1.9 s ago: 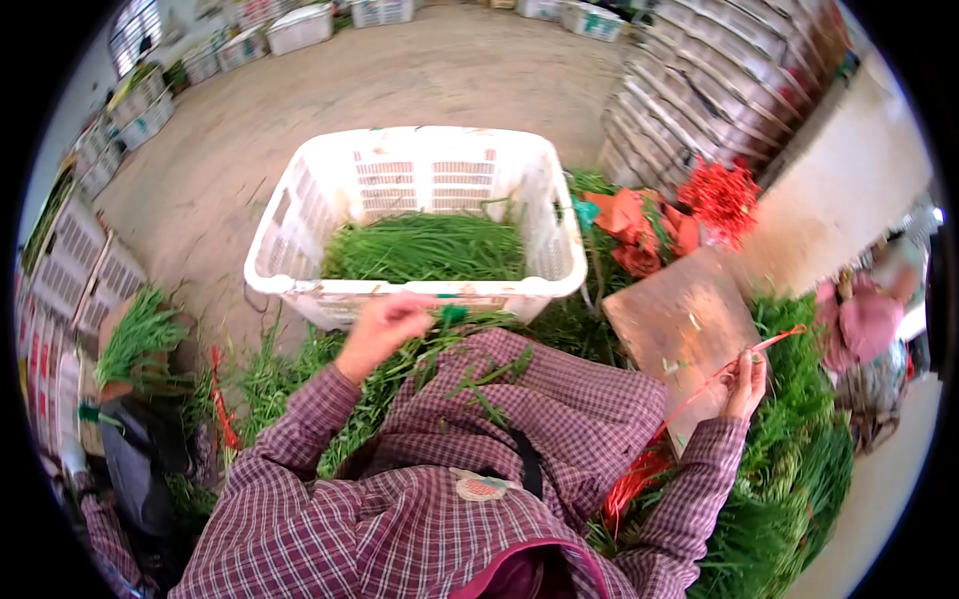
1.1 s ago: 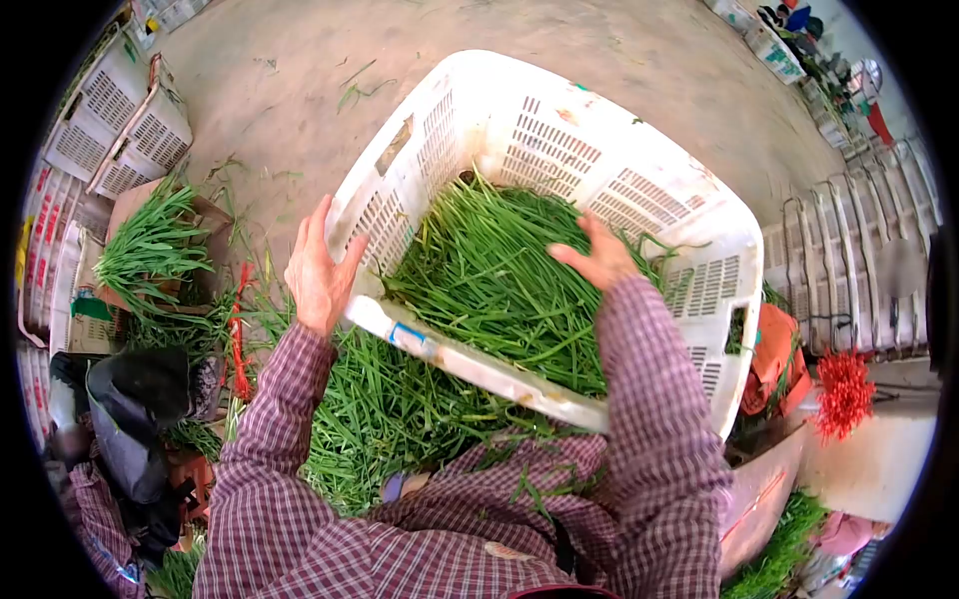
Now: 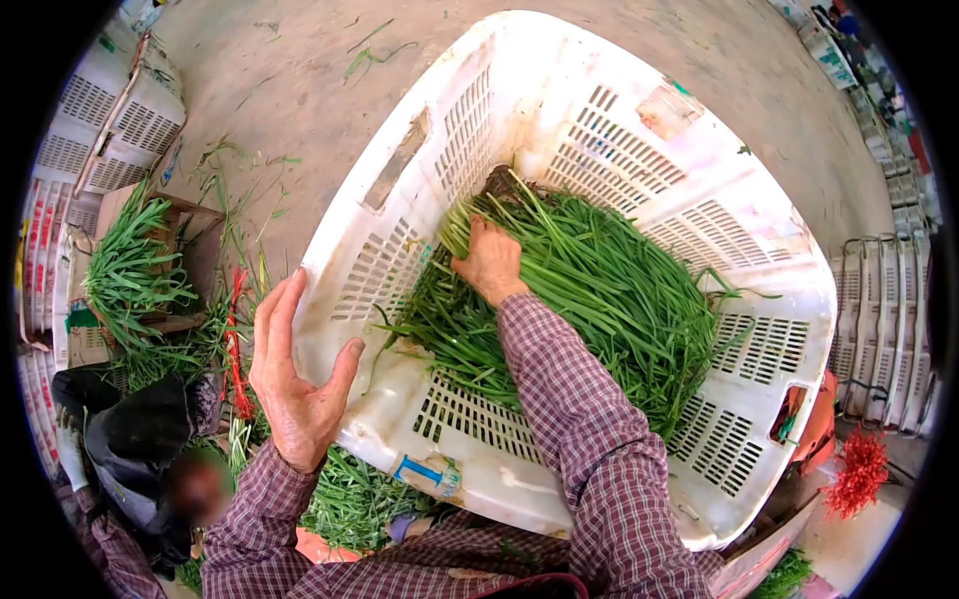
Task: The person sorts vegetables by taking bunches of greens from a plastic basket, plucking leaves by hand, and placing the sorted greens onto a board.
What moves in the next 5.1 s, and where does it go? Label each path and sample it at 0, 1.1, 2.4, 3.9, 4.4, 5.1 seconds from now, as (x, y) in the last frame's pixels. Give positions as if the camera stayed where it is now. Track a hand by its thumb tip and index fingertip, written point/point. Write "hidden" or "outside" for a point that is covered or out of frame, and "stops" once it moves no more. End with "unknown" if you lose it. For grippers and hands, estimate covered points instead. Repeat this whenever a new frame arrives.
white plastic basket: hidden (575, 312) outside stops
bunch of green chives: (562, 277) (565, 271) (578, 390) hidden hidden outside
right hand: (456, 259)/(480, 212) (464, 246)/(491, 210) (603, 357)/(629, 288) unknown

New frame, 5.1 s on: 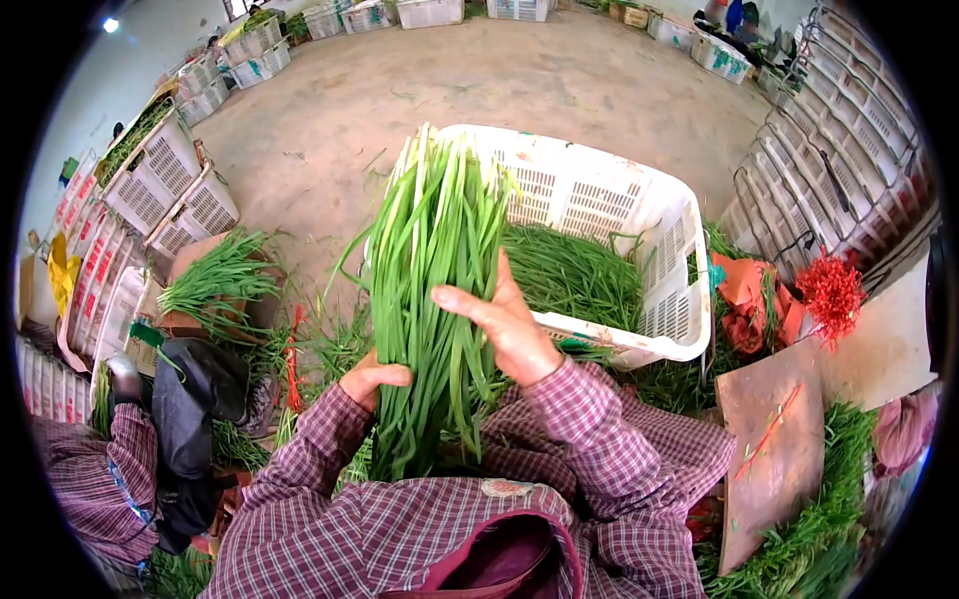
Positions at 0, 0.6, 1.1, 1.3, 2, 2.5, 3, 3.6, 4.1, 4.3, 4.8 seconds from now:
bunch of green chives: (432, 292) (403, 278) (396, 287) (379, 288) (397, 293) (376, 291) (362, 279) (358, 282) (391, 287) (390, 289) (413, 293)
left hand: (403, 380)/(420, 337) (372, 367)/(394, 334) (346, 378)/(366, 333) (330, 378)/(355, 341) (353, 388)/(373, 330) (336, 387)/(360, 349) (333, 372)/(367, 362) (332, 375)/(363, 356) (348, 384)/(374, 343) (348, 385)/(373, 346) (360, 385)/(385, 354)
right hand: (444, 289)/(479, 237) (485, 267)/(479, 246) (680, 170)/(666, 172) (589, 201)/(570, 191) (490, 247)/(508, 235) (615, 185)/(620, 180) (465, 282)/(455, 256) (515, 274)/(518, 267) (510, 267)/(514, 253) (581, 234)/(584, 230) (573, 248)/(565, 250)

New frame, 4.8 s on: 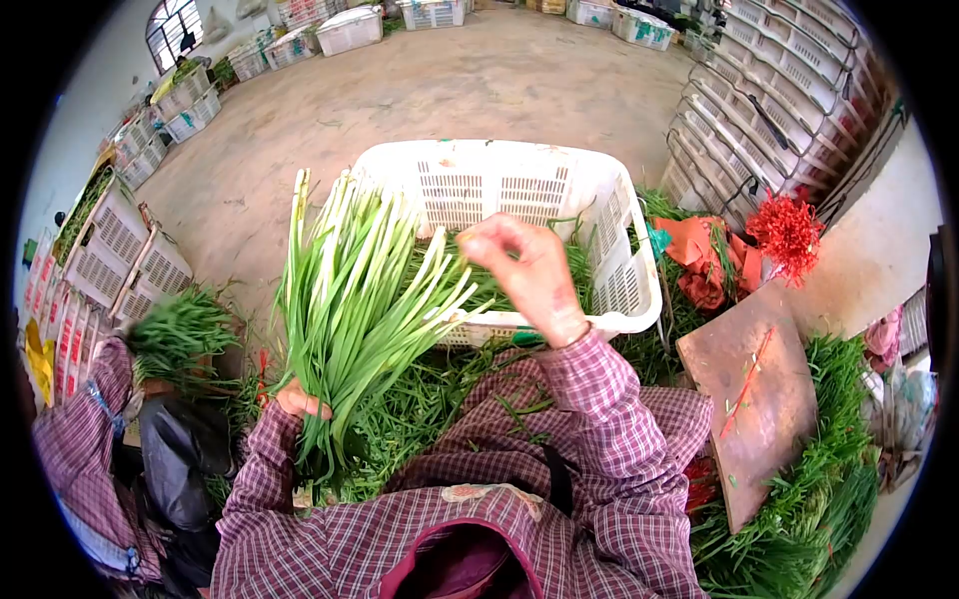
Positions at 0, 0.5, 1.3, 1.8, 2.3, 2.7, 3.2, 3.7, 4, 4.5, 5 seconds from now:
bunch of green chives: (352, 317) (316, 310) (339, 318) (349, 318) (347, 318) (347, 312) (349, 310) (345, 308) (302, 295) (321, 273) (334, 267)
left hand: (319, 415)/(337, 381) (300, 419)/(327, 396) (318, 416)/(335, 378) (322, 417)/(342, 366) (324, 408)/(335, 359) (320, 405)/(331, 359) (330, 397)/(339, 342) (326, 394)/(333, 339) (303, 360)/(301, 321) (315, 334)/(309, 282) (309, 324)/(304, 271)
right hand: (470, 243)/(464, 246) (482, 280)/(482, 267) (507, 228)/(499, 224) (429, 282)/(435, 275) (430, 262)/(440, 252) (435, 275)/(435, 263) (433, 258)/(436, 252) (564, 163)/(566, 156) (510, 248)/(509, 238) (359, 230)/(324, 201) (413, 158)/(399, 148)

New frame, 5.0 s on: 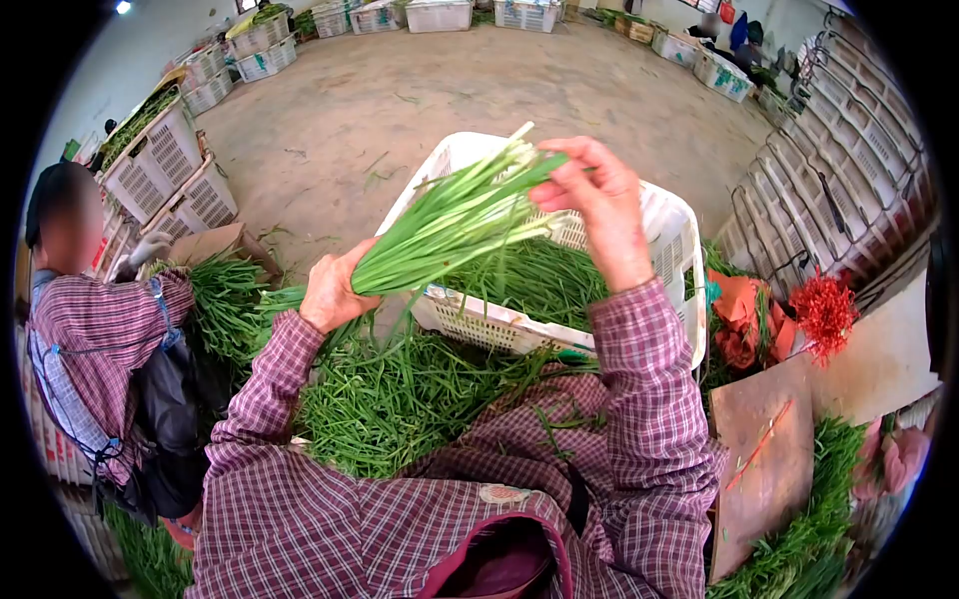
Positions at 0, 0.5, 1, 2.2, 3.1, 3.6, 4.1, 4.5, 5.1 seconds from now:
bunch of green chives: (420, 243) (399, 237) (427, 242) (411, 257) (413, 258) (407, 257) (407, 260) (404, 269) (382, 270)
left hand: (378, 294)/(387, 239) (380, 293)/(384, 244) (407, 307)/(412, 258) (384, 323)/(393, 270) (378, 326)/(387, 280) (371, 305)/(374, 254) (370, 292)/(377, 238) (363, 298)/(393, 243) (330, 288)/(372, 241)
right hand: (554, 162)/(541, 148) (509, 332)/(509, 291) (501, 229)/(498, 225) (613, 212)/(598, 201) (622, 185)/(626, 187) (518, 231)/(515, 227) (534, 204)/(541, 195) (523, 224)/(535, 219) (561, 268)/(555, 260)

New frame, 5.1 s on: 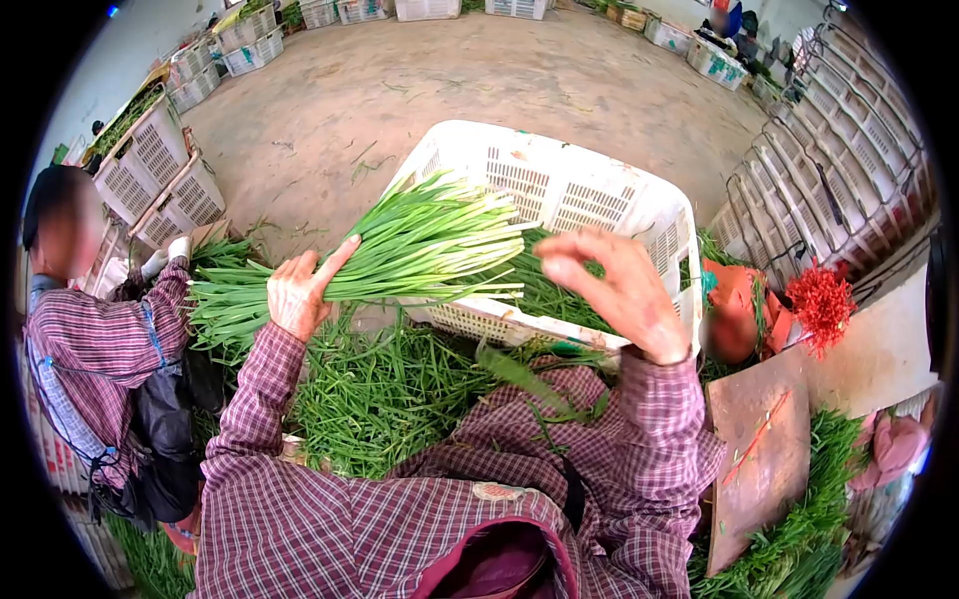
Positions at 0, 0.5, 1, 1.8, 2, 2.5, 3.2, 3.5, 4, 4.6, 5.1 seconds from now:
bunch of green chives: (367, 267) (386, 276) (391, 274) (376, 259) (378, 258) (366, 248) (406, 276) (409, 280) (413, 287) (370, 273) (389, 288)
left hand: (314, 287)/(355, 237) (332, 285)/(390, 244) (332, 291)/(385, 245) (344, 283)/(370, 225) (346, 282)/(372, 224) (356, 303)/(357, 265) (389, 342)/(396, 301) (396, 345)/(403, 308) (395, 352)/(405, 315) (353, 339)/(358, 300) (364, 365)/(375, 317)
right hand: (553, 265)/(547, 255) (511, 247)/(527, 237) (578, 225)/(581, 229) (466, 250)/(483, 246) (467, 259)/(476, 262) (523, 315)/(526, 306) (480, 192)/(474, 180) (454, 215)/(487, 194) (475, 229)/(493, 230) (611, 222)/(621, 233) (415, 214)/(411, 169)

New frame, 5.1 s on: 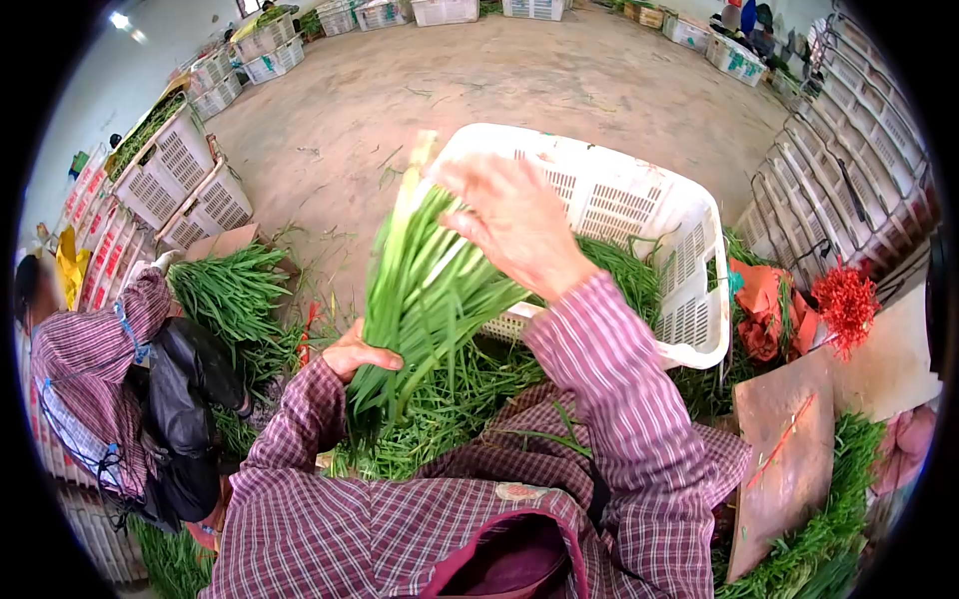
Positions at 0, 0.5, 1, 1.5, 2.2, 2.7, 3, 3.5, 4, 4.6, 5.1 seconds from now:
bunch of green chives: (420, 292) (372, 281) (432, 240) (467, 344) (569, 338) (518, 361) (510, 367) (508, 368) (511, 355) (534, 357) (536, 360)
left hand: (395, 368)/(406, 321) (370, 337)/(376, 305) (446, 332)/(449, 286) (473, 359)/(485, 357) (519, 415)/(550, 381) (415, 275)/(498, 233) (421, 271)/(509, 241) (433, 287)/(511, 228) (483, 300)/(523, 227) (516, 309)/(537, 256) (538, 296)/(532, 244)
right hand: (446, 219)/(440, 174) (508, 301)/(519, 274) (442, 250)/(487, 198) (480, 315)/(482, 314) (584, 343)/(538, 343) (522, 405)/(505, 354) (513, 419)/(495, 366) (593, 365)/(561, 321) (571, 292)/(571, 265) (535, 231)/(541, 222) (505, 247)/(506, 226)

